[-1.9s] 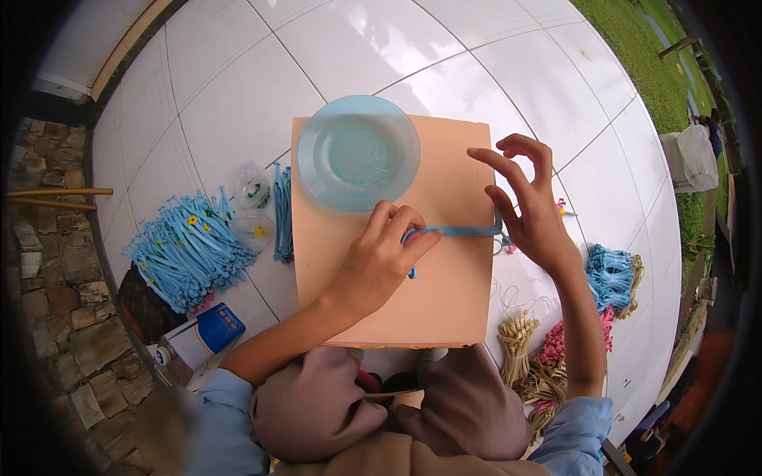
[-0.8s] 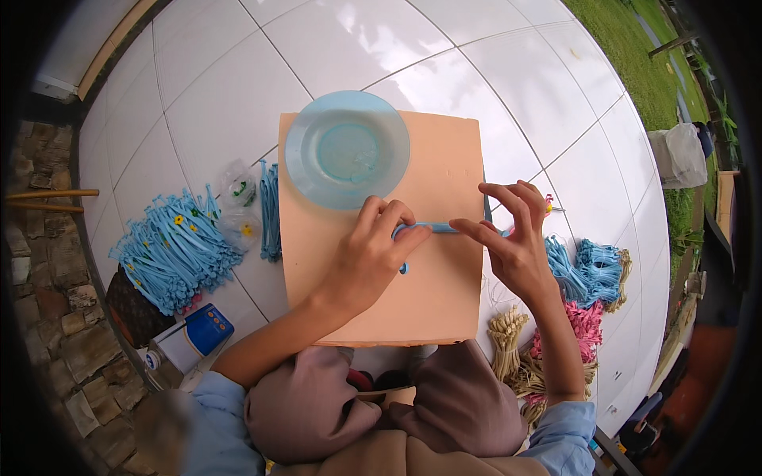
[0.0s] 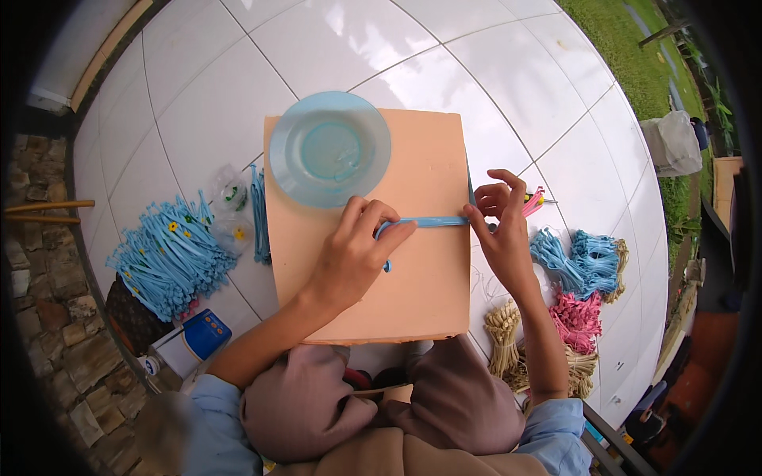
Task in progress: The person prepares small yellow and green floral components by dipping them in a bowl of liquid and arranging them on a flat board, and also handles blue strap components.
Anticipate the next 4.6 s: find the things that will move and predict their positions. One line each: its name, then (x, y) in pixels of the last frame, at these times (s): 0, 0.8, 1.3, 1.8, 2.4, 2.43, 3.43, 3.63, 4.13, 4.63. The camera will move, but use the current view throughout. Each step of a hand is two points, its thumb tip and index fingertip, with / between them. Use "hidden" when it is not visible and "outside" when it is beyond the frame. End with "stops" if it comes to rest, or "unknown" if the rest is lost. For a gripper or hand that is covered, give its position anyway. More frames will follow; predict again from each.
blue sandal strap: (445, 221) (507, 228) (546, 227) outside outside outside (434, 436) (449, 451) (436, 467) (548, 417)
left hand: (380, 242)/(409, 226) (391, 336)/(423, 264) (405, 321)/(427, 253) (457, 429)/outside outside/(249, 403) outside/(274, 403) (386, 418)/(406, 386) (390, 426)/(413, 412) (378, 440)/(378, 415) unknown
right hand: (474, 203)/(496, 171) (529, 224)/(548, 201) (554, 229)/(579, 207) unknown

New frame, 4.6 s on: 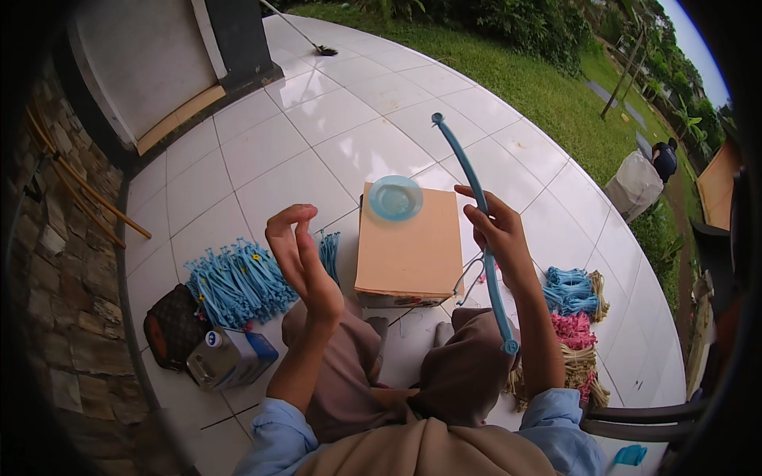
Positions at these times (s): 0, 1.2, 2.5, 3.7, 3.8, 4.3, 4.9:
blue sandal strap: (486, 226) (457, 234) (451, 235) (448, 235) (449, 235) (450, 235) (456, 239)
left hand: (319, 232)/(318, 209) (419, 242)/(432, 231) stops
right hand: (466, 211)/(461, 192) (462, 244)/(462, 215) (458, 254)/(446, 234) (436, 210)/(421, 206) (449, 215)/(434, 208) (469, 239)/(448, 235) (472, 246)/(471, 223)

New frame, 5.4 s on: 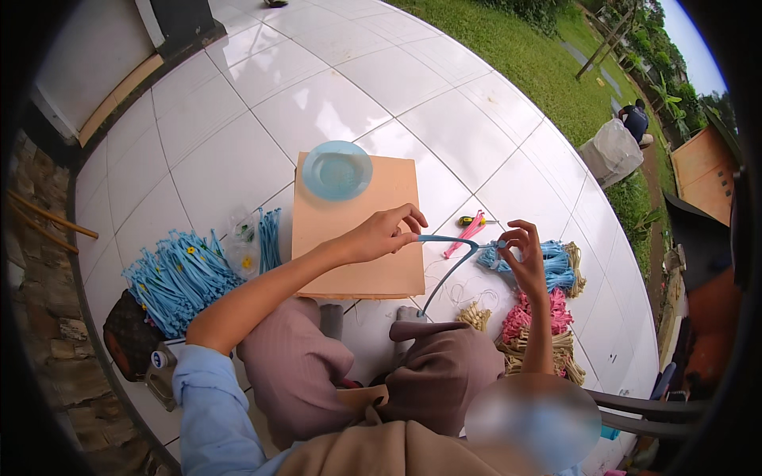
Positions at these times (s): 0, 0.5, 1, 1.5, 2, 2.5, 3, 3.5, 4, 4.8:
blue sandal strap: (464, 243) (253, 220) (261, 253) (261, 255) hidden hidden hidden hidden hidden hidden
left hand: (416, 234)/(419, 225) (303, 284)/(252, 160) (259, 265)/(256, 257) (255, 256)/(257, 248) (292, 280)/(285, 256) (349, 265)/(342, 263) (176, 360)/(183, 365) (342, 312)/(341, 306) (303, 435)/(304, 423) (303, 451)/(286, 440)
right hand: (498, 248)/(508, 222) (222, 130)/(249, 37) (256, 258)/(273, 243) (253, 260)/(262, 243) (321, 271)/(316, 246) (356, 228)/(346, 203) (583, 468)/(583, 462) outside unknown

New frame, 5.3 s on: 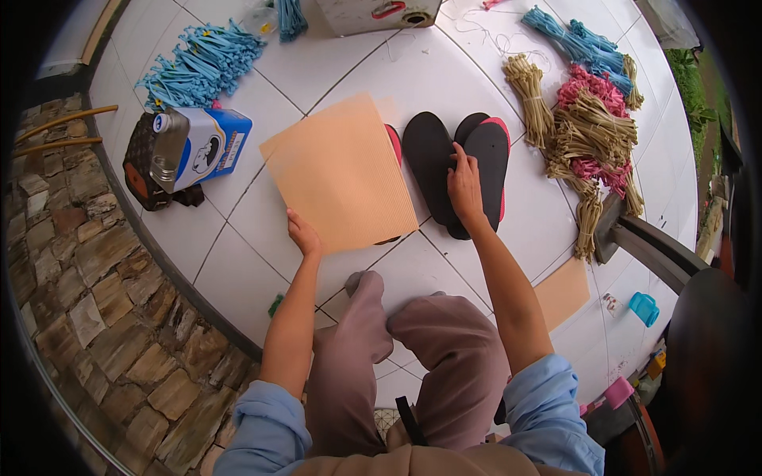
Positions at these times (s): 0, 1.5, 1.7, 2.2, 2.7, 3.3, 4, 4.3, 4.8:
ribbed orange foam sheet: (339, 176) (417, 169) (414, 172) (409, 151) stops
stack of black and pink soles: (476, 170) hidden (441, 220) stops
bag of green leaf pieces: (276, 306) (276, 306) (276, 306) (276, 306) (276, 306) (276, 306) (290, 310) (264, 302) (249, 167)
left hand: (294, 205)/(302, 202) (367, 178)/(361, 184) (369, 185)/(361, 182) (351, 206)/(383, 216) (325, 203)/(338, 208) (315, 369)/(318, 362) (303, 304)/(294, 311) (267, 307)/(273, 300) (266, 194)/(242, 173)
right hand: (453, 173)/(460, 145) (476, 163)/(472, 155) (491, 167)/(489, 160) (500, 205)/(477, 202) (488, 193)/(485, 199) (395, 251)/(391, 242) (305, 306)/(278, 288) (267, 294)/(268, 256) (269, 165)/(298, 109)

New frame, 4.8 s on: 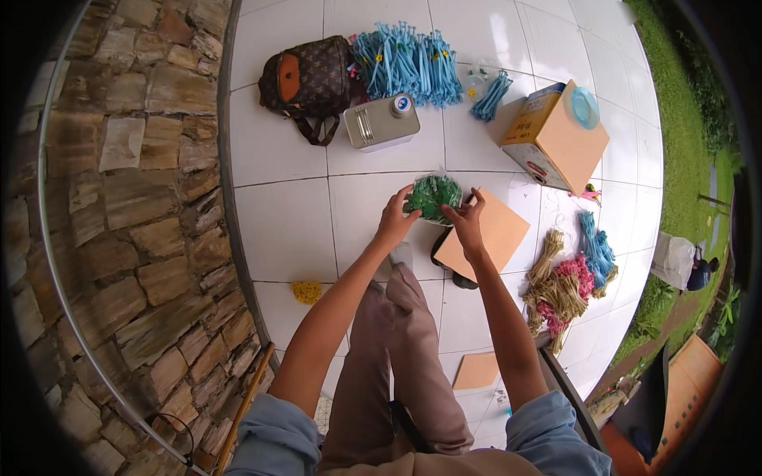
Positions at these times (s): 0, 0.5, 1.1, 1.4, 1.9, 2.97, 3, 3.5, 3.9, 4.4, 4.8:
bag of green leaf pieces: (433, 198) (462, 124) stops
full bag of yellow flowers: (307, 292) (307, 292) (307, 292) (307, 292) (307, 292) (475, 206) (477, 199) (432, 114) stops
left hand: (420, 214)/(412, 186) (454, 140)/(446, 119) (406, 226)/(407, 221) (392, 309)/(390, 300) (338, 334)/(336, 330) (459, 217)/(451, 193) (459, 208)/(453, 185) (437, 146)/(439, 129) (338, 232)/(342, 225) (297, 340)/(293, 333) (513, 209)/(513, 199)
right hand: (443, 206)/(472, 188) (469, 149)/(488, 132) (512, 312)/(515, 304) (520, 297)/(520, 286) (358, 250)/(352, 244) (483, 212)/(501, 196) (483, 205)/(501, 189) (495, 168)/(497, 151) (494, 393)/(496, 385) (442, 434)/(443, 430) (470, 404)/(471, 399)

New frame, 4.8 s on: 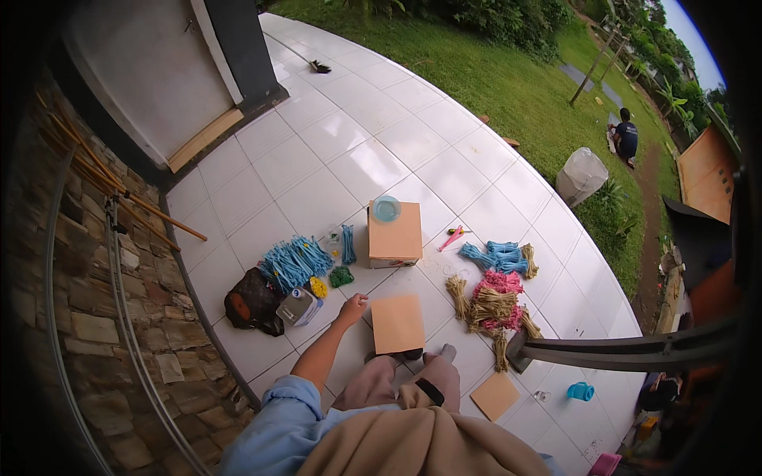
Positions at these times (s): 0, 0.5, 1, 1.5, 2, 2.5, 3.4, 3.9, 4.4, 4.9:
clear bag with a few yellow flowers: (332, 251) (332, 251) (332, 251) (332, 251) (332, 251) (332, 251) (332, 251) (339, 250) (351, 222) (410, 205)
left hand: (365, 304)/(365, 300) (369, 320)/(367, 317) (399, 254)/(398, 252) (362, 210)/(365, 211) (357, 216)/(358, 214) (384, 239)/(367, 232) (331, 215)/(330, 210) (340, 256)/(331, 251) (351, 222)/(351, 220) (402, 203)/(403, 202)
right hand: (466, 414)/(467, 411) (486, 334)/(485, 334) (441, 246)/(438, 243) (429, 210)/(427, 207) (423, 218)/(429, 205) (414, 232)/(422, 207) (369, 225)/(367, 217) (345, 252)/(345, 239) (362, 220)/(356, 216) (405, 216)/(407, 205)

